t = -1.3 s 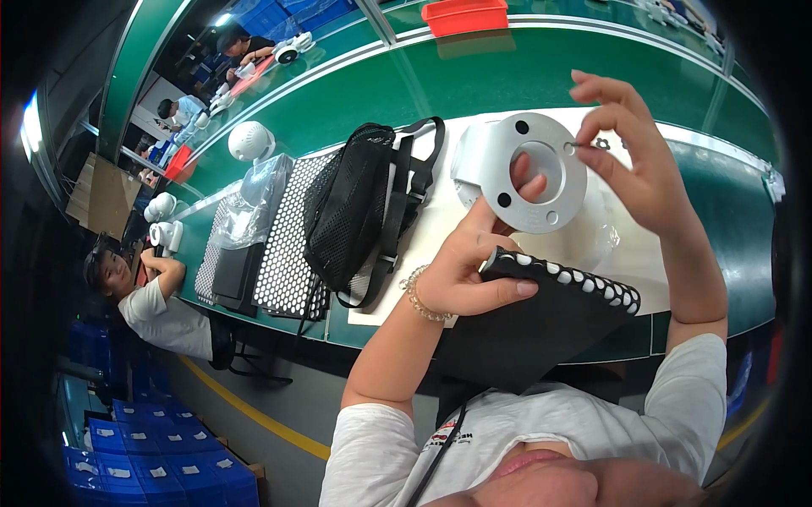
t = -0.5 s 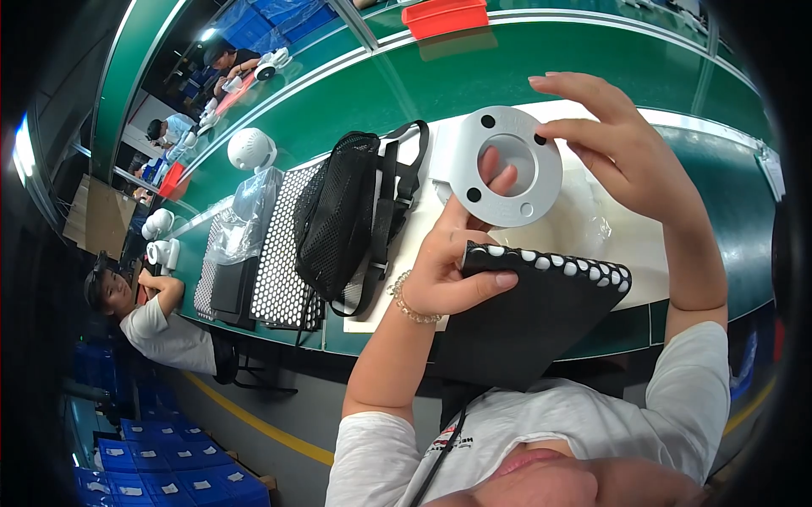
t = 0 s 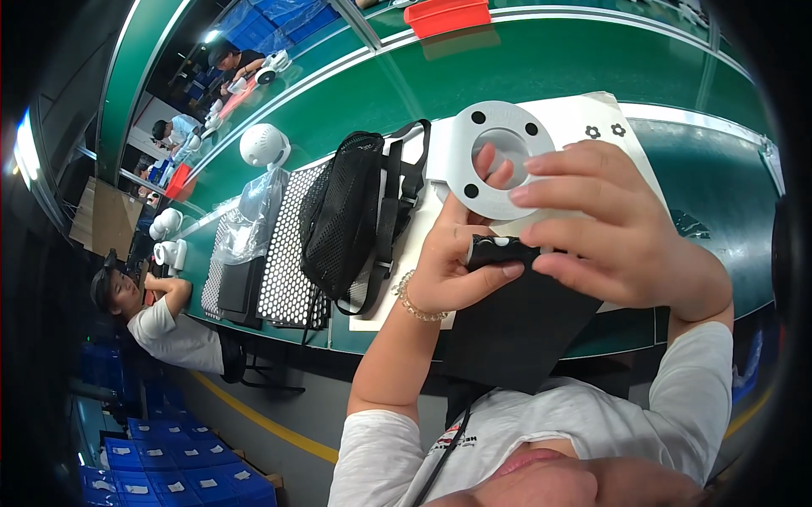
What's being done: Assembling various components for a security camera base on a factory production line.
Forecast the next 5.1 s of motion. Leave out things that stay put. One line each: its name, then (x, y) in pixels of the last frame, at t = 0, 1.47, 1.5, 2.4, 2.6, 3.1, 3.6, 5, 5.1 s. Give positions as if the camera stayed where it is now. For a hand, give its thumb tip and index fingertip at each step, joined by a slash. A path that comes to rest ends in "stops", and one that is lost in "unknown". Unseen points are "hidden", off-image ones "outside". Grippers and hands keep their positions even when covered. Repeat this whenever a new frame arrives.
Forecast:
white security camera with ring base: (488, 160) (482, 152) (474, 152) (258, 303) (255, 303) (238, 311) (223, 331) (426, 186) (461, 182)
black sheet of adhesive pads: (520, 311) (526, 306) (525, 306) (523, 304) (522, 302) (515, 294) (515, 313) (529, 321) (529, 325)
left hand: (517, 270)/(518, 255) (517, 268)/(511, 257) (517, 267)/(514, 255) (526, 254)/(531, 217) (525, 254)/(528, 218) (513, 251)/(514, 213) (523, 273)/(529, 238) (517, 296)/(512, 289) (515, 301)/(510, 293)
right hand: (559, 253)/(547, 233) (586, 201)/(541, 198) (586, 201)/(541, 199) (589, 169)/(527, 169) (592, 172)/(524, 168) (545, 166)/(511, 147) (550, 180)/(507, 130) (554, 109)/(532, 117) (555, 112)/(533, 129)

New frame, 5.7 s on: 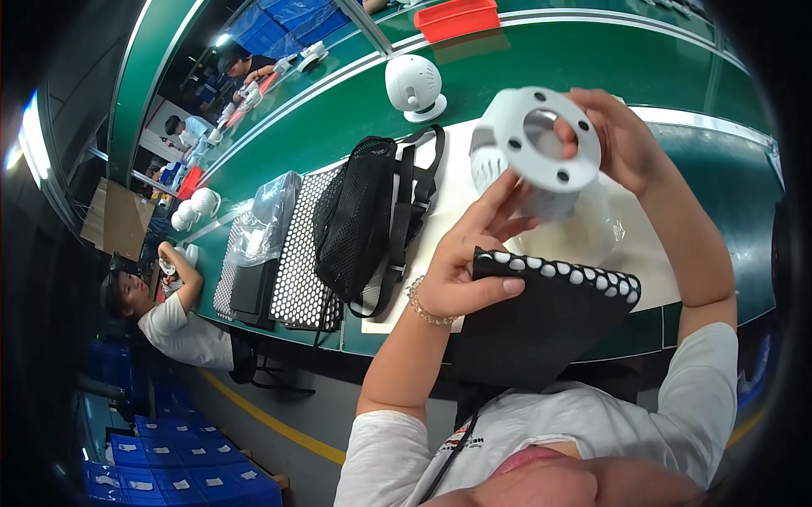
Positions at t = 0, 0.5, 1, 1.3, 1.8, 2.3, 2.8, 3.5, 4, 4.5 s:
white security camera with ring base: (535, 150) (669, 90) (629, 66) (640, 67) (656, 65) stops
white security camera with ring base: (414, 86) (414, 86) (414, 86) (414, 86) (414, 86) (414, 86) (511, 60) (479, 124) (473, 164) (443, 155)
black sheet of adhesive pads: (535, 317) (543, 318) (547, 327) (549, 323) (554, 321) (548, 310) (541, 307) (542, 309) (543, 287) (535, 263)
left hand: (516, 288)/(509, 273) (526, 291)/(523, 277) (540, 301)/(536, 285) (545, 293)/(549, 280) (545, 285)/(545, 268) (549, 261)/(554, 238) (555, 259)/(560, 235) (547, 247)/(554, 222) (500, 232)/(503, 192) (482, 210)/(477, 177)
right hand: (578, 92)/(563, 122) (612, 82)/(642, 64) (596, 107)/(613, 82) (602, 104)/(617, 89) (623, 108)/(642, 110) (594, 107)/(593, 94) (522, 112)/(523, 91) (554, 63)/(554, 83) (550, 126)/(533, 141) (561, 198)/(544, 163)

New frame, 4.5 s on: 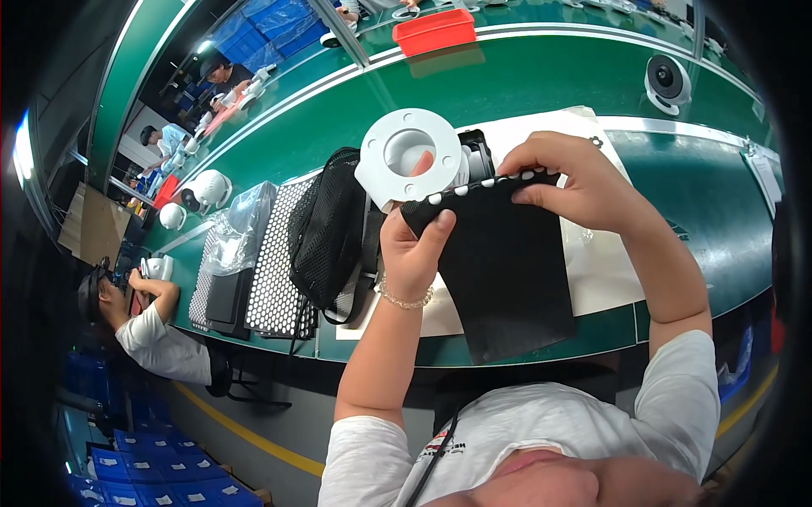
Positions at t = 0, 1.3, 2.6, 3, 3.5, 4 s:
white security camera with ring base: (412, 161) (429, 170) (504, 186) (502, 185) (501, 193) (485, 204)
black sheet of adhesive pads: (502, 264) (507, 287) (517, 315) (518, 315) (514, 319) (512, 325)
left hand: (451, 215)/(445, 184) (480, 231)/(481, 212) (504, 283)/(493, 270) (501, 283)/(494, 268) (513, 292)/(516, 276) (515, 292)/(522, 273)
right hand: (525, 202)/(509, 169) (501, 229)/(480, 208) (555, 177)/(509, 141) (557, 177)/(531, 109) (510, 161)/(496, 110) (537, 171)/(502, 150)

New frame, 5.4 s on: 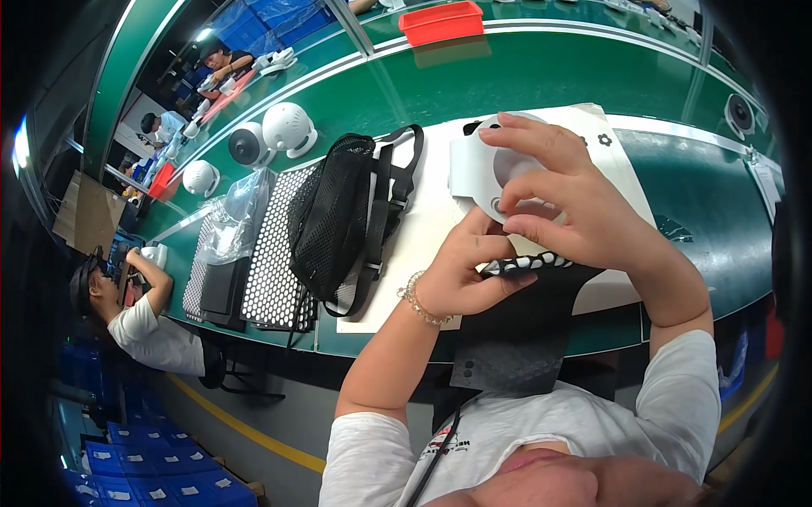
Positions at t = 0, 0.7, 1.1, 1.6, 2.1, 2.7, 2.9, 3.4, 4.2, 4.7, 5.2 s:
white security camera with ring base: (505, 170) (501, 173) (495, 163) (492, 160) (490, 159) (485, 153) (485, 155) (524, 146) (596, 66) (606, 62) (606, 62)
white security camera with ring base: (289, 129) (289, 129) (289, 129) (289, 129) (289, 129) (289, 129) (289, 129) (289, 129) (289, 129) (289, 129) (429, 70)
black sheet of adhesive pads: (514, 321) (513, 322) (515, 315) (515, 315) (525, 306) (525, 304) (526, 304) (524, 311) (525, 302) (520, 294) (501, 275)
left hand: (525, 279)/(509, 269) (527, 279)/(518, 266) (515, 268)/(525, 243) (519, 266)/(523, 241) (521, 258)/(516, 252) (520, 254)/(519, 246) (519, 257)/(515, 249) (521, 269)/(504, 259) (523, 263)/(508, 251) (509, 235)/(504, 219) (492, 211)/(479, 215)
right hand: (522, 218)/(528, 214) (526, 251)/(523, 204) (525, 266)/(516, 217) (524, 259)/(517, 244) (544, 185)/(533, 173) (571, 184)/(534, 181) (560, 155)/(539, 139) (546, 111)/(538, 122) (581, 106)/(586, 103) (460, 116)/(460, 118) (434, 118)/(443, 104)

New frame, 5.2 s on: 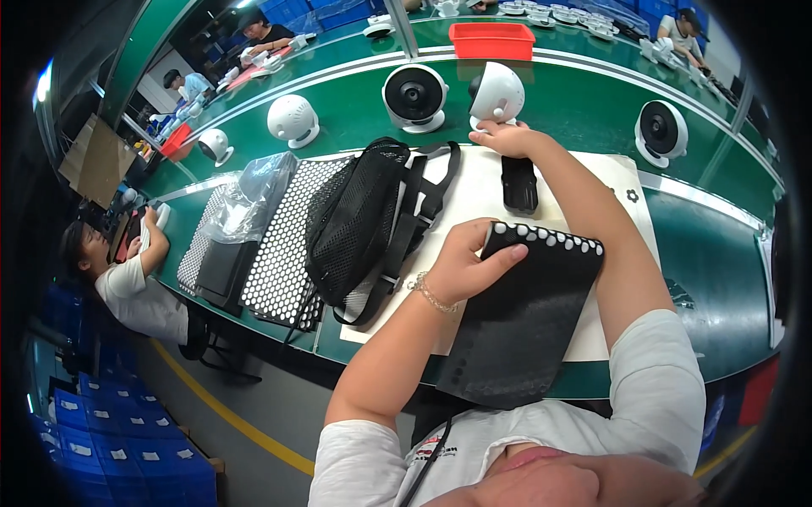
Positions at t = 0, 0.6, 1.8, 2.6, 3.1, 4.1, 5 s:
white security camera with ring base: (496, 96) (578, 202) (565, 224) (561, 219) (568, 228) (586, 235) (583, 233)
black sheet of adhesive pads: (518, 313) (522, 331) (544, 304) (540, 301) (540, 302) (535, 308) (535, 317)
left hand: (523, 250)/(507, 250) (529, 266)/(528, 256) (512, 266)/(501, 207) (506, 244)/(501, 242) (509, 252)/(505, 224) (520, 267)/(513, 202) (520, 268)/(519, 204)
right hand: (472, 137)/(482, 123) (578, 117)/(586, 125) (578, 255)/(580, 229) (591, 241)/(594, 216) (587, 238)/(592, 209) (580, 263)/(586, 218) (577, 263)/(574, 254)

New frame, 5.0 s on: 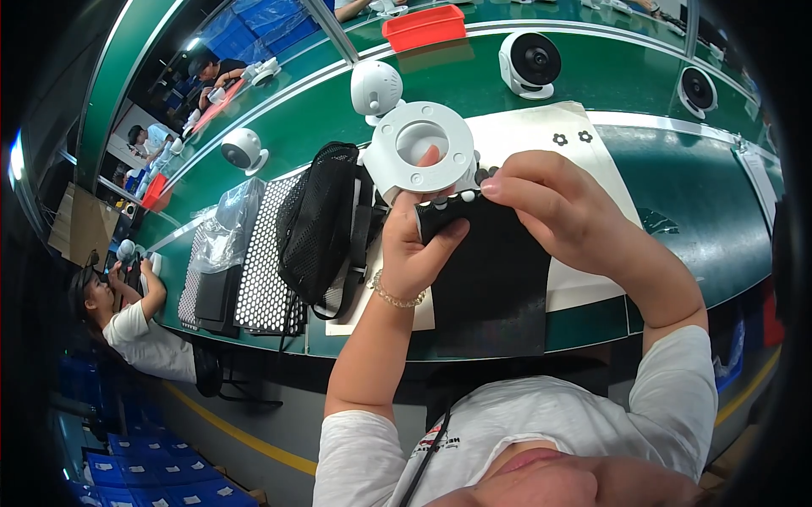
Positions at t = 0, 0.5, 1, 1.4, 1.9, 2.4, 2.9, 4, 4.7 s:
white security camera with ring base: (419, 151) (417, 151) (419, 151) (422, 151) (524, 206) (525, 208) (529, 207) (513, 194) (484, 173)
black sheet of adhesive pads: (487, 269) (489, 264) (488, 270) (488, 268) (519, 320) (521, 320) (523, 323) (514, 322) (512, 307)
left hand: (466, 226)/(448, 167) (459, 226)/(451, 183) (461, 226)/(448, 177) (455, 234)/(456, 193) (512, 291)/(530, 271) (515, 293)/(523, 279) (521, 298)/(533, 281) (508, 290)/(519, 270) (494, 276)/(510, 258)
right hand: (518, 206)/(492, 192) (517, 197)/(510, 155) (513, 211)/(493, 204) (541, 200)/(542, 156) (543, 163)/(530, 79) (546, 165)/(515, 105) (544, 190)/(518, 120) (533, 263)/(527, 246) (547, 207)/(538, 204)

